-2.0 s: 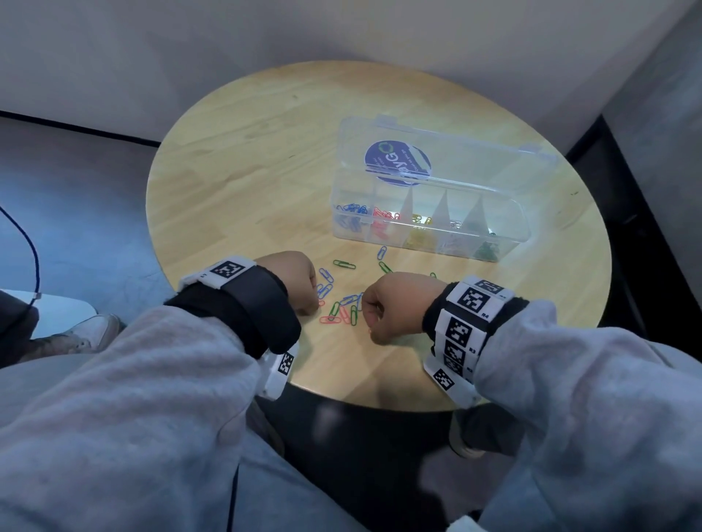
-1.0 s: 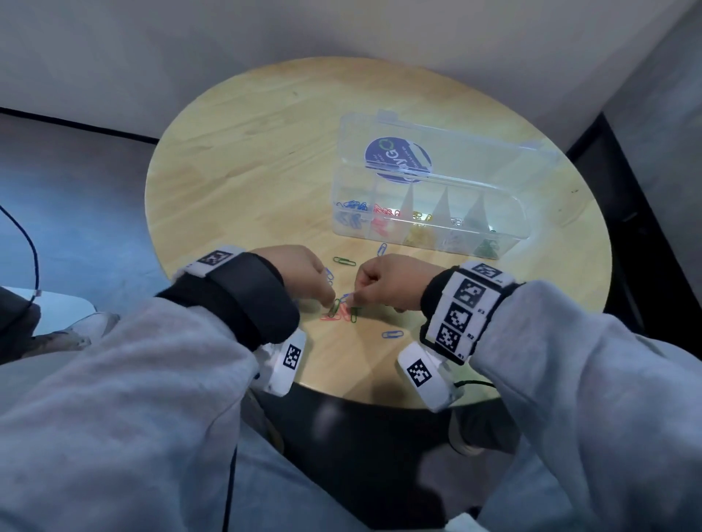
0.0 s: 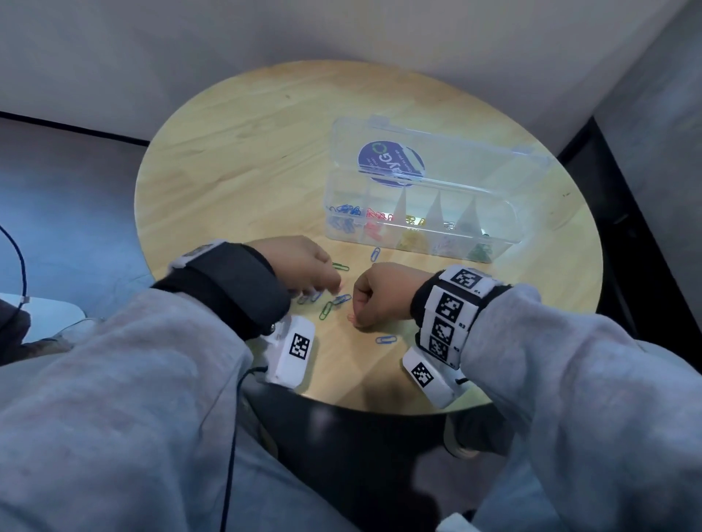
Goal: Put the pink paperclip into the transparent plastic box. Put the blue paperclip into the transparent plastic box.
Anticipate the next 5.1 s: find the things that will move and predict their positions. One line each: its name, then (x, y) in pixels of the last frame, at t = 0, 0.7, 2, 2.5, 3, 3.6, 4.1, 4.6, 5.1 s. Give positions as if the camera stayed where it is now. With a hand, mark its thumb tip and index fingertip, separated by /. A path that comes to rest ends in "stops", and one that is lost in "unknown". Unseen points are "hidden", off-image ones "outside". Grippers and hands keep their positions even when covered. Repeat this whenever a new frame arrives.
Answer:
bunch of pink paperclips: (339, 287) (358, 214) (378, 210) (378, 210) (378, 210) (378, 210) (378, 210) hidden hidden
bunch of pink paperclips: (352, 318) (421, 222) (385, 211) (385, 211) (385, 211) (385, 211) (385, 211) hidden hidden
bunch of blue paperclips: (310, 297) (310, 297) (310, 297) (310, 297) (318, 294) (322, 294) (331, 297) (338, 293) (351, 257)
bunch of blue paperclips: (341, 299) (341, 299) (341, 299) (341, 299) (390, 290) (389, 292) (390, 295) (392, 274) (407, 275)
left hand: (339, 289)/(330, 292) (368, 207)/(384, 189) (349, 219)/(361, 213) (312, 279)/(325, 268) (312, 293)/(315, 280) (323, 298)/(315, 281) (332, 294)/(320, 286) (336, 296)/(337, 288) (348, 257)/(351, 252)
right hand: (353, 317)/(365, 315) (406, 211)/(397, 201) (410, 229)/(399, 228) (394, 291)/(383, 275) (391, 296)/(386, 284) (392, 297)/(393, 294) (392, 301)/(391, 296) (395, 292)/(387, 286) (395, 276)/(395, 269)

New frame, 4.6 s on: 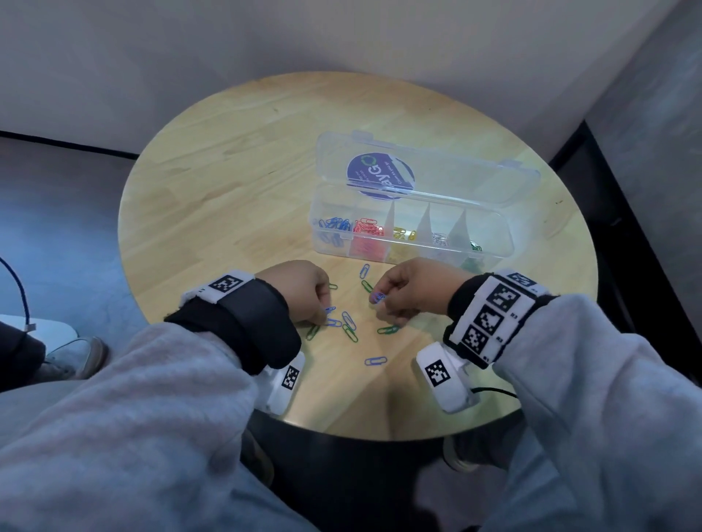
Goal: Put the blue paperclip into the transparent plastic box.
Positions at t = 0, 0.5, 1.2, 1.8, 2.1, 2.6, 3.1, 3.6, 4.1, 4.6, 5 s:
bunch of blue paperclips: (328, 310) (339, 275) (307, 274) hidden hidden hidden (298, 281) (296, 280) hidden hidden hidden
bunch of blue paperclips: (377, 297) (394, 298) (395, 300) (395, 302) (397, 310) (397, 308) (398, 304) (386, 305) hidden hidden hidden
blue paperclip: hidden hidden (355, 318) (355, 318) (355, 318) (355, 318) (355, 318) (355, 318) (355, 318) (365, 325) (373, 331)
left hand: (324, 317)/(324, 309) (334, 278)/(335, 275) (318, 247)/(324, 260) (292, 310)/(266, 309) (273, 337)/(258, 331) (288, 318)/(281, 322) (307, 266)/(306, 267) (300, 269)/(318, 259) (323, 300)/(341, 296) (331, 318)/(329, 311) (333, 328)/(330, 321)
right hand: (384, 311)/(376, 306) (383, 295)/(382, 290) (398, 329)/(397, 325) (404, 306)/(389, 308) (377, 305)/(382, 312) (363, 299)/(379, 303) (374, 299)/(376, 302) (370, 289)/(363, 300) (361, 322)/(348, 310) (374, 326)/(374, 322) (382, 333)/(386, 330)

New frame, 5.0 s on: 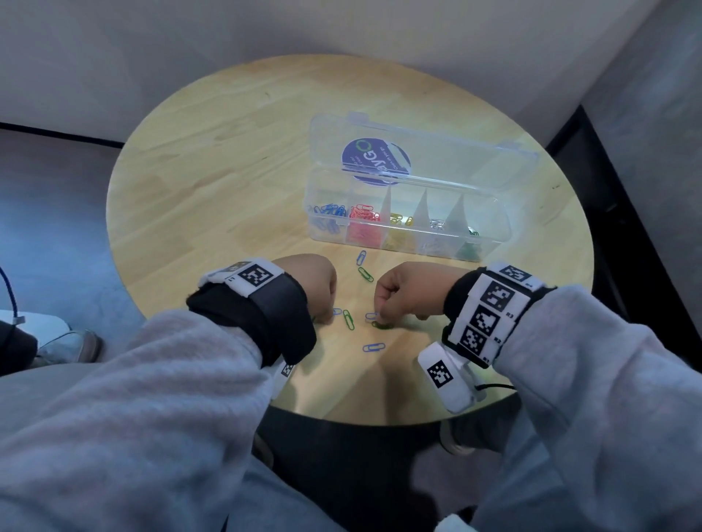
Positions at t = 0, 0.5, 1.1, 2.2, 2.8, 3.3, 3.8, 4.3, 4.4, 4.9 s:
bunch of blue paperclips: hidden hidden (301, 253) hidden (326, 270) (321, 268) (315, 266) (310, 264) (302, 245) (312, 202)
bunch of blue paperclips: hidden hidden hidden hidden (417, 301) (390, 301) (386, 292) (382, 281) (382, 267) (379, 198)
blue paperclip: (361, 258) (361, 258) (361, 258) (397, 297) (395, 301) hidden hidden hidden hidden hidden
blue paperclip: (373, 347) (373, 347) (373, 347) (373, 347) (373, 347) (373, 347) (371, 348) (364, 304) (363, 271) (363, 179)
blue paperclip: hidden hidden (316, 303) (316, 303) (316, 303) (316, 303) (321, 313) (316, 261) hidden hidden
left hand: (330, 315)/(326, 308) (336, 312)/(327, 307) (314, 239)/(328, 244) (317, 279)/(340, 258) (324, 277)/(343, 257) (317, 283)/(328, 275) (314, 301)/(322, 299) (323, 259)/(322, 262) (316, 236)/(319, 235) (318, 186)/(325, 167)
right hand: (380, 319)/(384, 315) (390, 323)/(374, 323) (377, 268)/(373, 264) (403, 306)/(413, 300) (403, 304)/(388, 310) (374, 342)/(374, 328) (372, 352)/(371, 338) (366, 308)/(375, 305) (367, 278)/(377, 273) (364, 189)/(353, 183)

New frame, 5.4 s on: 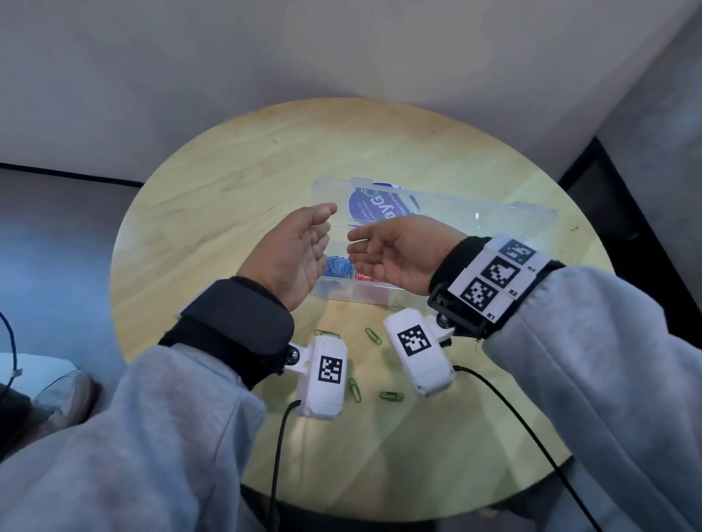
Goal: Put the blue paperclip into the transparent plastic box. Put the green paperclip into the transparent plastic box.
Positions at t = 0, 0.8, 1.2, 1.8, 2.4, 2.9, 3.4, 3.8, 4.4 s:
green paperclip: (327, 333) (327, 333) (327, 359) hidden hidden hidden hidden hidden hidden
green paperclip: (373, 336) (373, 336) (373, 336) (373, 336) (373, 336) (373, 336) (373, 336) (372, 335) (401, 357)
green paperclip: (318, 393) (318, 393) (318, 393) (318, 393) (318, 393) (318, 393) (330, 394) (312, 342) hidden
green paperclip: (391, 396) (391, 396) (391, 396) (391, 396) (386, 396) (398, 361) (409, 358) hidden hidden
green paperclip: hidden (428, 352) (411, 365) hidden hidden hidden hidden hidden hidden
left hand: (329, 212)/(347, 200) (312, 360)/(338, 329) (315, 356)/(322, 358) (316, 358)/(328, 362) (320, 358)/(328, 366) (339, 392)/(325, 393) (328, 395)/(323, 392) (318, 335)/(322, 329) (359, 395)/(366, 383)
right hand: (364, 249)/(343, 237) (432, 368)/(431, 351) (419, 365)/(416, 358) (410, 359)/(397, 371) (391, 394)/(393, 386) (403, 368)/(412, 362) (405, 345)/(401, 347) (376, 343)/(377, 330) (405, 363)/(418, 362)

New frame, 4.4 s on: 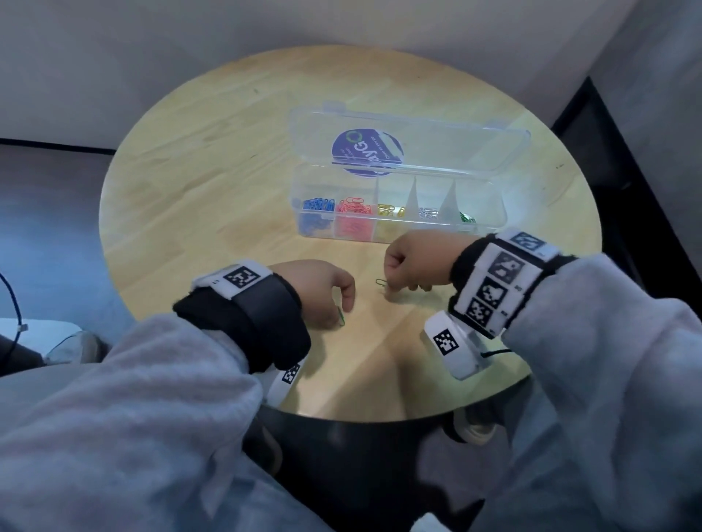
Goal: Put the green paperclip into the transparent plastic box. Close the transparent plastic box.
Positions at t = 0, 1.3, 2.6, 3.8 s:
transparent plastic box: (401, 186) (401, 186) (405, 204) (402, 214)
left hand: (342, 318)/(349, 308) (504, 174)/(515, 166) (342, 218)/(349, 190) (319, 221)/(332, 202)
right hand: (385, 288)/(396, 283) (516, 169)/(503, 174) (482, 219)/(468, 192) (476, 230)/(465, 209)

